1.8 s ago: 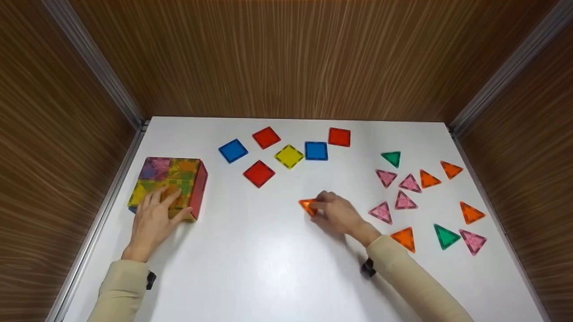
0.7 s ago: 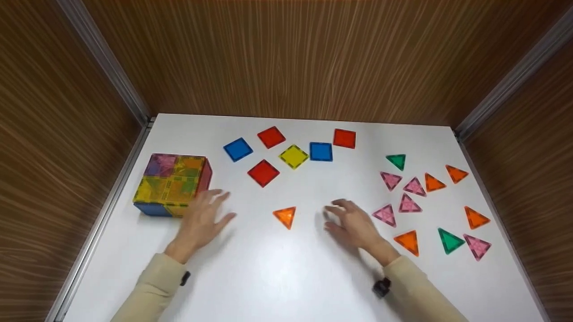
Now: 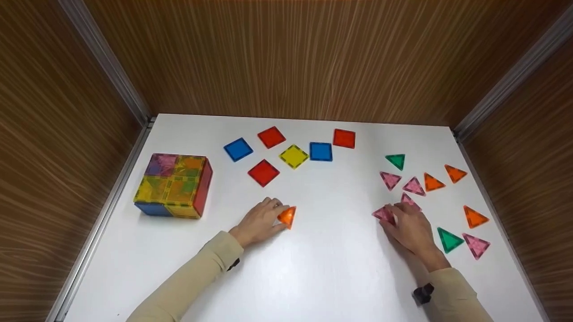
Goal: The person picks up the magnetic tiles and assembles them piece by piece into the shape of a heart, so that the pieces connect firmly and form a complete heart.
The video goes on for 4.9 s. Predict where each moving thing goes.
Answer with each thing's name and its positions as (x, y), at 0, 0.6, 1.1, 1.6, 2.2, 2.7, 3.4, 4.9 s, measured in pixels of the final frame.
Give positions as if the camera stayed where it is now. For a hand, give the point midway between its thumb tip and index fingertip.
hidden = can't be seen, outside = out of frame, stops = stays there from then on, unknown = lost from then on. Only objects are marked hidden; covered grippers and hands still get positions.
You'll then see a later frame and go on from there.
orange triangle tile: (288, 216) (290, 218) (294, 220) stops
pink triangle tile: (383, 214) (364, 215) (326, 216) (308, 217) stops
orange triangle tile: (409, 240) (409, 240) (409, 240) (409, 240) (409, 240) (407, 240) (371, 234) (320, 224)
left hand: (293, 214) (295, 217) (298, 221) (301, 220) (309, 217) stops
right hand: (388, 212) (368, 214) (330, 217) (312, 219) (363, 221) (409, 236) (373, 231) (323, 219)

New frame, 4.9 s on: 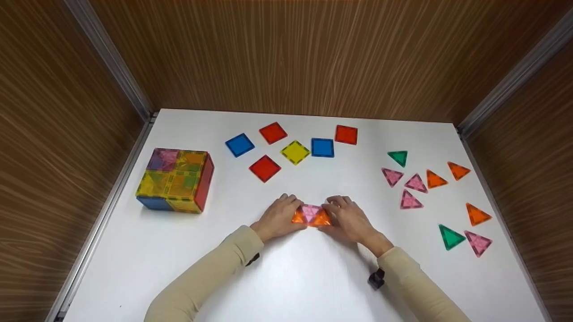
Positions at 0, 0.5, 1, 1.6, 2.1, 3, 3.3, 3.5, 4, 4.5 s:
orange triangle tile: (299, 217) (294, 217) (273, 212) (233, 204) (228, 201) stops
pink triangle tile: (310, 212) (304, 212) (285, 210) (246, 202) (240, 200) stops
orange triangle tile: (321, 219) (315, 219) (296, 213) (259, 205) (253, 202) stops
pink triangle tile: (410, 201) (410, 201) (410, 201) (410, 201) (410, 201) (407, 200) (375, 204) (350, 208) (300, 217) (292, 218)
left hand: (310, 212) (306, 209) (284, 207) (244, 199) (239, 197) (238, 198) (239, 198) (238, 197) (239, 197) (248, 191)
right hand: (324, 215) (320, 213) (301, 210) (296, 208) (366, 198) (407, 202) (376, 205) (351, 208) (301, 219) (303, 214)

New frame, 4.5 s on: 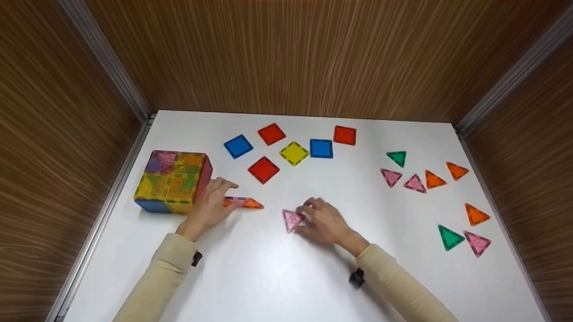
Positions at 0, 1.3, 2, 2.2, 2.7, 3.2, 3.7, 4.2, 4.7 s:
pink triangle tile: (291, 220) (296, 221) (301, 220) (304, 220) stops
pink triangle tile: (390, 177) (377, 183) (328, 206) (319, 209) stops
pink triangle tile: (415, 183) (415, 183) (415, 183) (415, 183) (415, 183) (415, 183) (413, 183) (389, 195) (349, 213)
left hand: (247, 193) (303, 219) (305, 219) (309, 220) stops
right hand: (302, 216) (385, 187) (337, 210) (329, 213) (333, 209) (403, 186) (415, 183) (392, 196) (353, 214)

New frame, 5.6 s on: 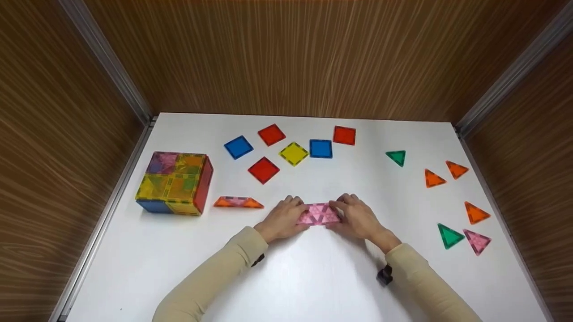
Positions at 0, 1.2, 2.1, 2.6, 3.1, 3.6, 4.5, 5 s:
pink triangle tile: (307, 217) (293, 223) (220, 223) stops
pink triangle tile: (318, 212) (305, 221) (232, 221) stops
pink triangle tile: (329, 216) (315, 224) (242, 223) (241, 223) (247, 223) stops
left hand: (314, 215) (298, 218) (226, 218) stops
right hand: (332, 212) (317, 221) (249, 220) (249, 220) (288, 218) (371, 211) (448, 234) (452, 237)

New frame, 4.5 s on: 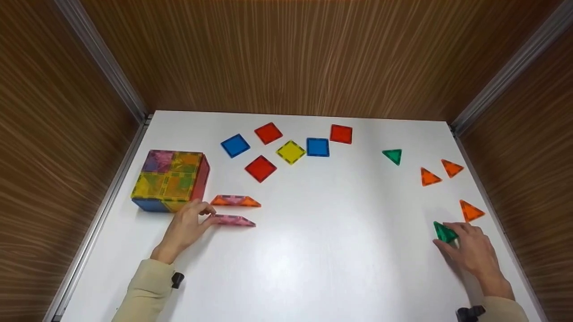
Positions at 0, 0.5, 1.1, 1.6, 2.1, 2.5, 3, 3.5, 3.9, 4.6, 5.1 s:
green triangle tile: (444, 233) (444, 232) (386, 217) (326, 210) (305, 211) stops
pink triangle tile: (471, 239) (471, 239) (471, 239) (471, 239) (471, 239) (471, 239) (471, 239) (469, 236) (471, 238) (427, 222) (356, 213)
left hand: (222, 216) (222, 215) (222, 215) (223, 216) (223, 215) (245, 204) (302, 213) (313, 210) stops
right hand: (444, 231) (447, 235) (393, 219) (332, 213) (311, 213) (321, 211) (402, 207) (462, 228) (475, 237) (432, 221) (362, 211)

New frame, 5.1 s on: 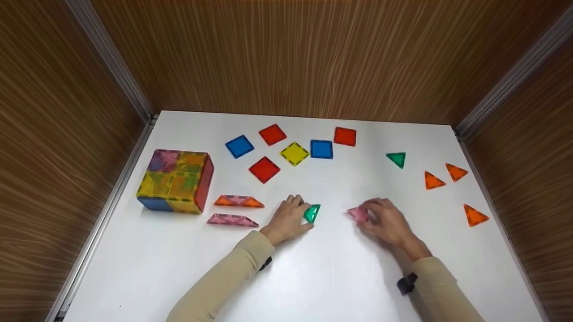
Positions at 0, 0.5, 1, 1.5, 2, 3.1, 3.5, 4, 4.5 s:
pink triangle tile: (359, 215) (326, 220) stops
orange triangle tile: (475, 215) (475, 215) (475, 215) (475, 215) (475, 215) (474, 215) (472, 216) (447, 211) (411, 201)
right hand: (365, 214) (332, 218) (332, 217) (338, 214) (402, 199) (476, 215) (472, 217) (449, 212) (414, 203)

